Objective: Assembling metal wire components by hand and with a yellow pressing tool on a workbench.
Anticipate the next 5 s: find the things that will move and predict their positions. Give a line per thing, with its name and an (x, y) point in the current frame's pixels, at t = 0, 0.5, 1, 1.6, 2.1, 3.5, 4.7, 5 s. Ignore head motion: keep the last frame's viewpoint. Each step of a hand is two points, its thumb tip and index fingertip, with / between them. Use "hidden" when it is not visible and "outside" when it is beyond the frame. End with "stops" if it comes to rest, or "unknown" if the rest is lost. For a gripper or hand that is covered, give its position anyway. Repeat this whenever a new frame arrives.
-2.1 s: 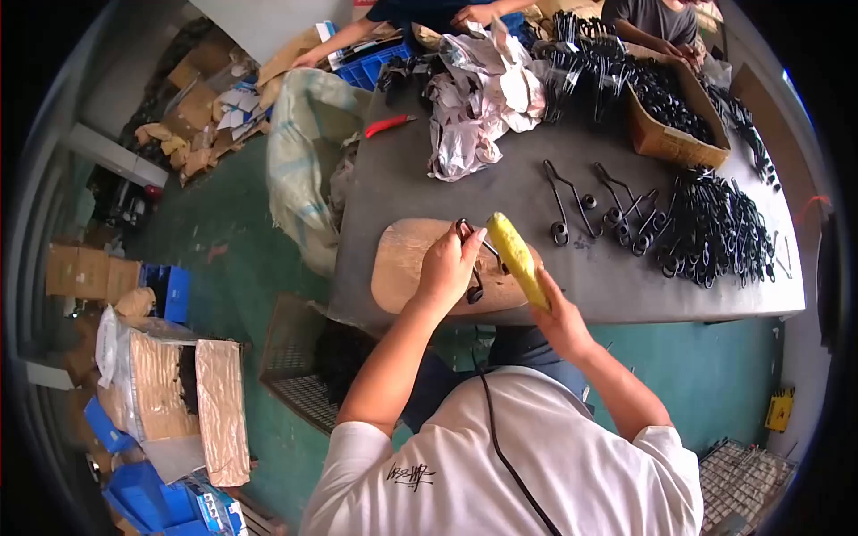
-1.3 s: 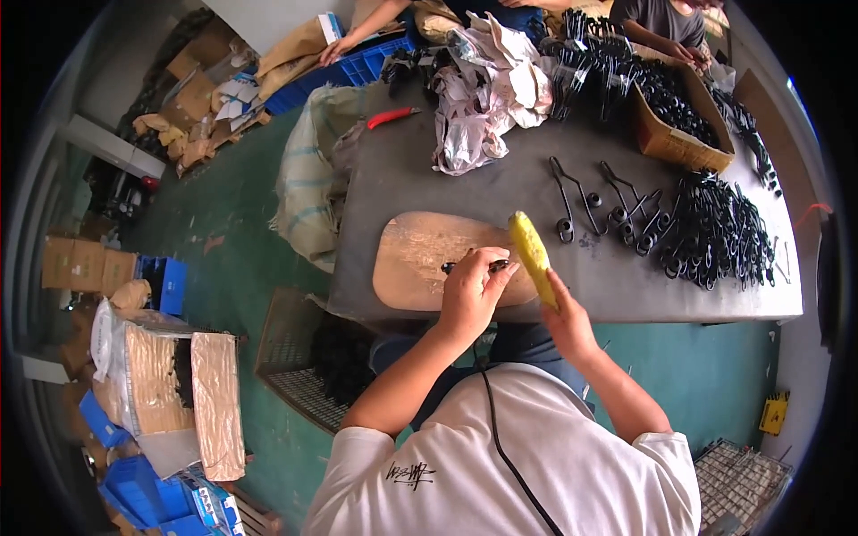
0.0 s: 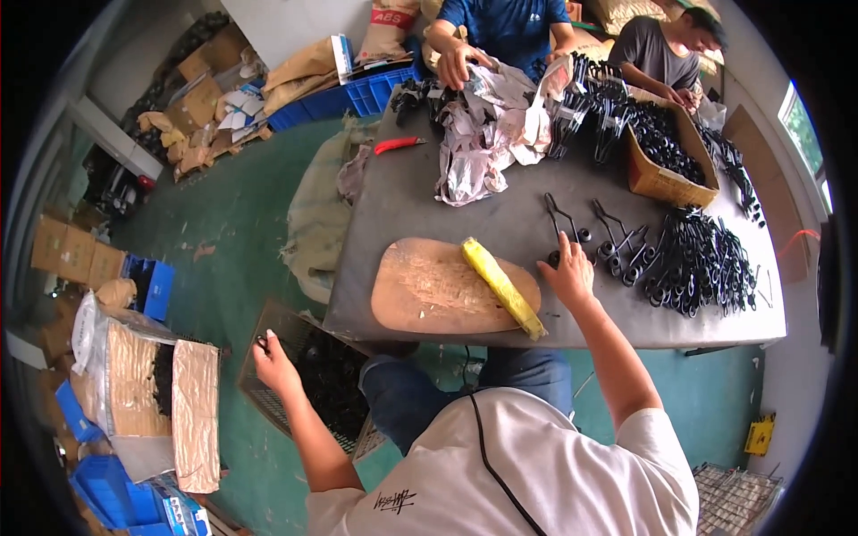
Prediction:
yellow pressing tool: (503, 287) (503, 287) (503, 287) (503, 287) (503, 287) (493, 280) (542, 294) (532, 301)
black bent wire component: (560, 225) (521, 251) (413, 278) (416, 275) (444, 272) (425, 303) (479, 274) (483, 290)
small black roller: (583, 236) (583, 236) (553, 258) (507, 290) (488, 323) (469, 315) (501, 291) (493, 317)
left hand: (269, 332)/(269, 341) (393, 288)/(392, 273) (409, 281)/(417, 271) (441, 286)/(438, 286) (457, 302)/(454, 303) (443, 275)/(448, 279) (487, 248)/(488, 243) (481, 265)/(479, 266)
right hand: (545, 262)/(563, 233) (502, 294)/(505, 258) (574, 229)/(581, 217) (504, 303)/(503, 282) (481, 334)/(484, 314) (514, 320)/(518, 284) (546, 334)/(559, 299) (533, 343)/(550, 305)

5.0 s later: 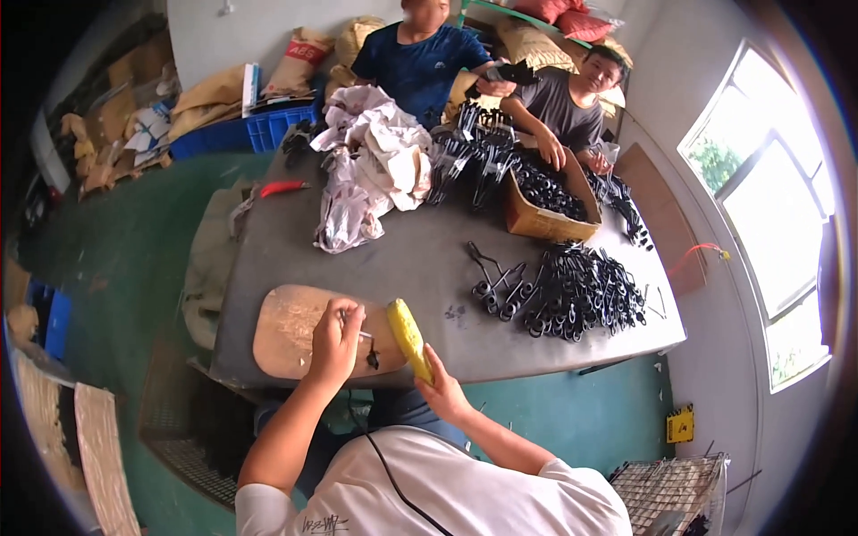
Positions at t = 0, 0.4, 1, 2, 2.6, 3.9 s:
yellow pressing tool: (410, 342) (407, 342) (407, 343) (400, 335) (402, 333) (440, 290)
black bent wire component: (357, 334) (356, 335) (355, 336) (346, 338) (348, 340) (377, 330)
small black roller: (373, 359) (373, 357) (372, 358) (366, 319) (363, 323) (388, 339)
left hand: (357, 309)/(356, 311) (354, 314)/(351, 317) (353, 318)/(349, 320) (330, 333)/(334, 337) (340, 330)/(339, 327) (390, 323)/(371, 331)
right hand: (416, 381)/(430, 344) (413, 382)/(426, 346) (413, 383)/(427, 346) (417, 380)/(419, 339) (416, 373)/(418, 333) (433, 362)/(446, 322)

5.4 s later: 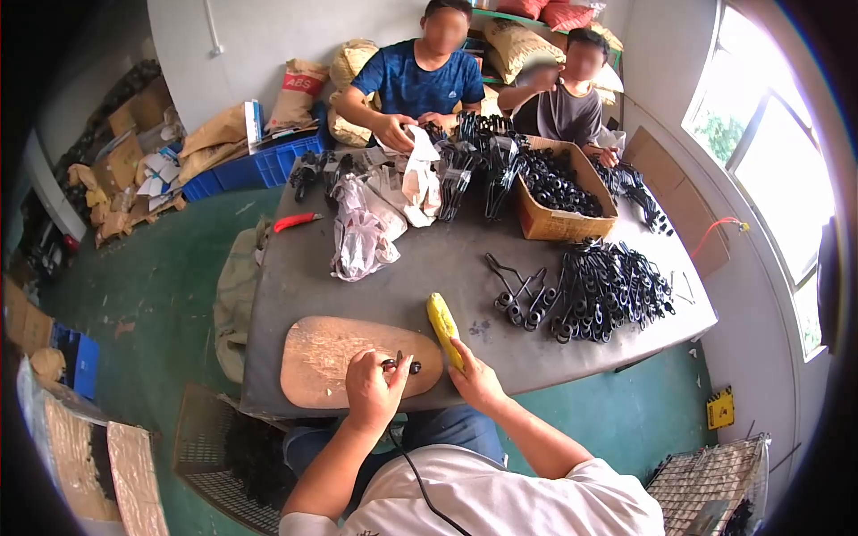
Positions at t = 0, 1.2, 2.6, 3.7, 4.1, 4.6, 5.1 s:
yellow pressing tool: (446, 331) (444, 331) (458, 303) (464, 316) stops
black bent wire component: (397, 363) (384, 353) (412, 334) hidden hidden hidden hidden
black bent wire component: (528, 289) (528, 289) (528, 289) (528, 289) (526, 289) (504, 283) (397, 357)
left hand: (408, 361)/(389, 365) (373, 312)/(386, 325) (425, 337)/(411, 331) (214, 441)/(200, 444) (290, 381)/(264, 363) (371, 372)/(352, 347) (386, 334)/(402, 331)
right hand: (451, 370)/(455, 337) (448, 374)/(453, 337) (471, 328)/(471, 302) (493, 328)/(493, 320) (512, 288)/(532, 281) (502, 296)/(508, 280) (431, 394)/(422, 372)

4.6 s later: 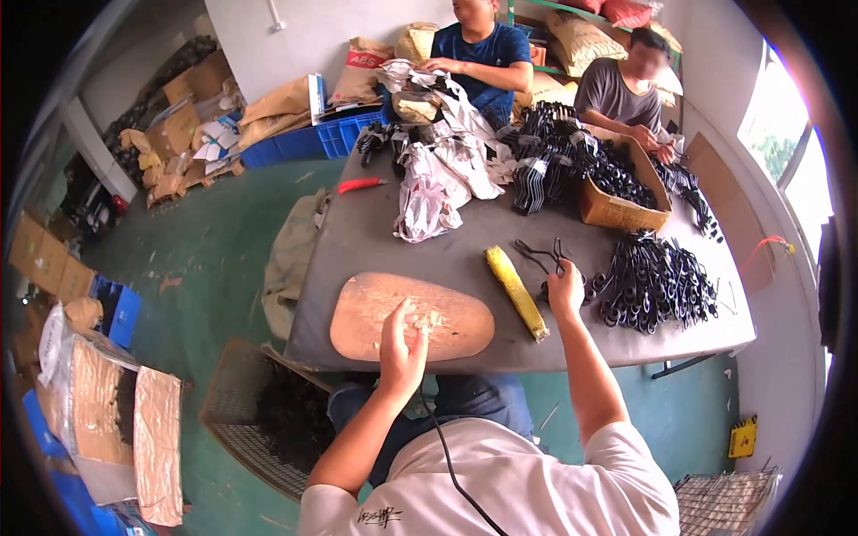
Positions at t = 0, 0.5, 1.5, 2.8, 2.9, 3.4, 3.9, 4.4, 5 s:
yellow pressing tool: (516, 292) (516, 292) (527, 278) (495, 288) (492, 287) (494, 294) (494, 294) (494, 294) (514, 327)
black bent wire component: (558, 263) (449, 315) (459, 303) (458, 299) (454, 304) (272, 361) hidden hidden hidden
black bent wire component: (535, 259) (535, 259) (535, 259) (535, 259) (535, 259) (535, 259) (535, 260) (401, 326) (408, 309)
left hand: (421, 329)/(406, 302) (442, 291)/(457, 293) (463, 287)/(454, 284) (474, 303)/(462, 300) (462, 303)/(447, 302) (247, 353)/(262, 349) (248, 383)/(234, 381) (407, 306)/(422, 301) (460, 283)/(459, 286)
right hand: (554, 275)/(561, 261) (478, 359)/(473, 334) (523, 341)/(539, 300) (504, 329)/(510, 292) (507, 320)/(514, 284) (543, 286)/(557, 259) (547, 283)/(557, 255) (449, 361)/(445, 322) (522, 337)/(513, 343)

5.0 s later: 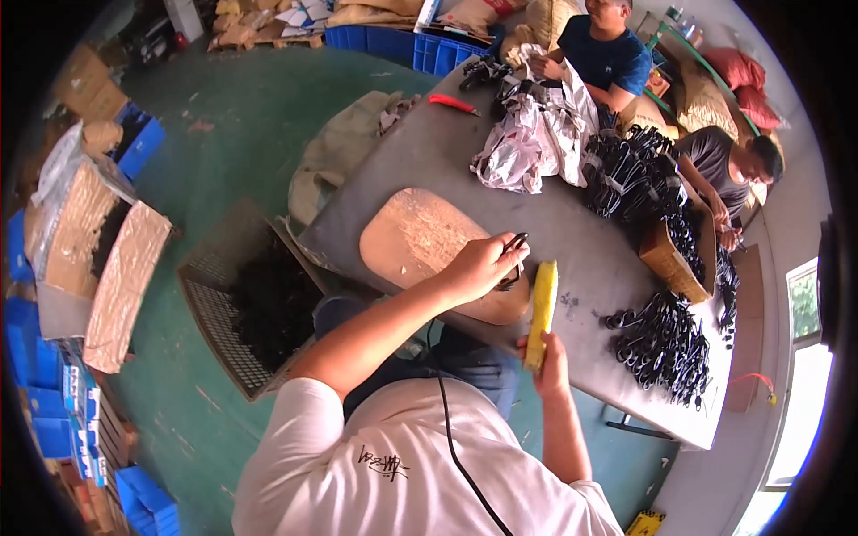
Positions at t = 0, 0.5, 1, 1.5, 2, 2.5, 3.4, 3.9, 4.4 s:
yellow pressing tool: (542, 315) (539, 276) (617, 285) (554, 280) (559, 275) stops
black bent wire component: (513, 259) (463, 255) (423, 285) (447, 289) (299, 238) (301, 256) hidden hidden hidden
left hand: (525, 249)/(519, 251) (518, 243)/(505, 240) (536, 272)/(521, 264) (537, 275)/(521, 268) (288, 223)/(290, 219) (304, 260)/(291, 246) (391, 280)/(386, 258) (385, 290)/(383, 265) (416, 313)/(421, 287)
right hand: (544, 328)/(532, 329) (523, 330)/(547, 289) (592, 333)/(629, 299) (543, 320)/(562, 287) (569, 322)/(581, 308) (596, 315)/(613, 305) (599, 299)/(627, 289) (650, 281)/(658, 294) (650, 283)/(645, 287)

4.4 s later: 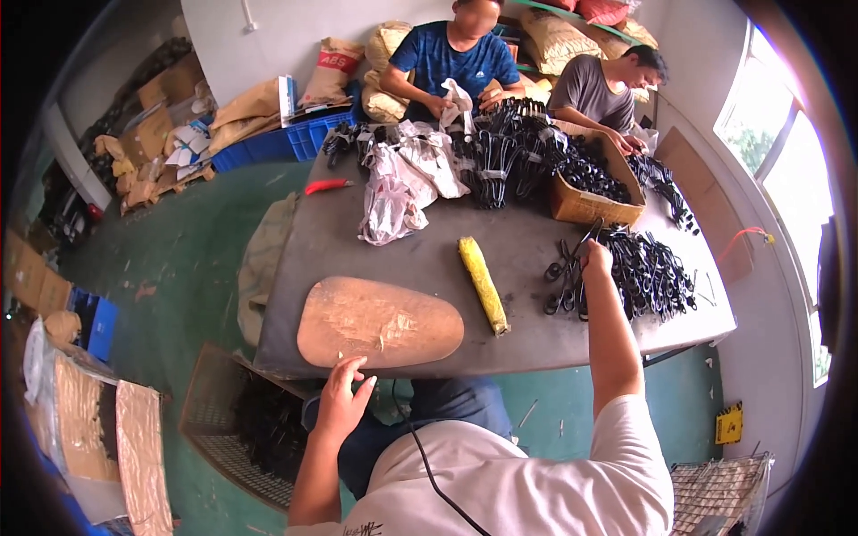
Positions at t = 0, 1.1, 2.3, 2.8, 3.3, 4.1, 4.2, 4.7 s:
yellow pressing tool: (483, 284) (483, 284) (483, 284) (483, 284) (483, 284) (476, 322) (476, 308) (459, 311)
black bent wire component: hidden hidden hidden (566, 244) (434, 297) (417, 305) stops
left hand: (372, 382)/(363, 360) (365, 316)/(359, 304) (376, 310)/(371, 301) (360, 310)/(357, 300) (432, 307)/(437, 291) (418, 287)/(422, 288) (417, 289)/(417, 288) (412, 286)/(412, 282)
right hand: (586, 236)/(584, 242) (569, 261)/(569, 245) (605, 252)/(616, 251) (605, 237)/(595, 224) (466, 282)/(469, 249) (484, 353)/(486, 336) (486, 352)/(495, 322) (472, 350)/(477, 314)

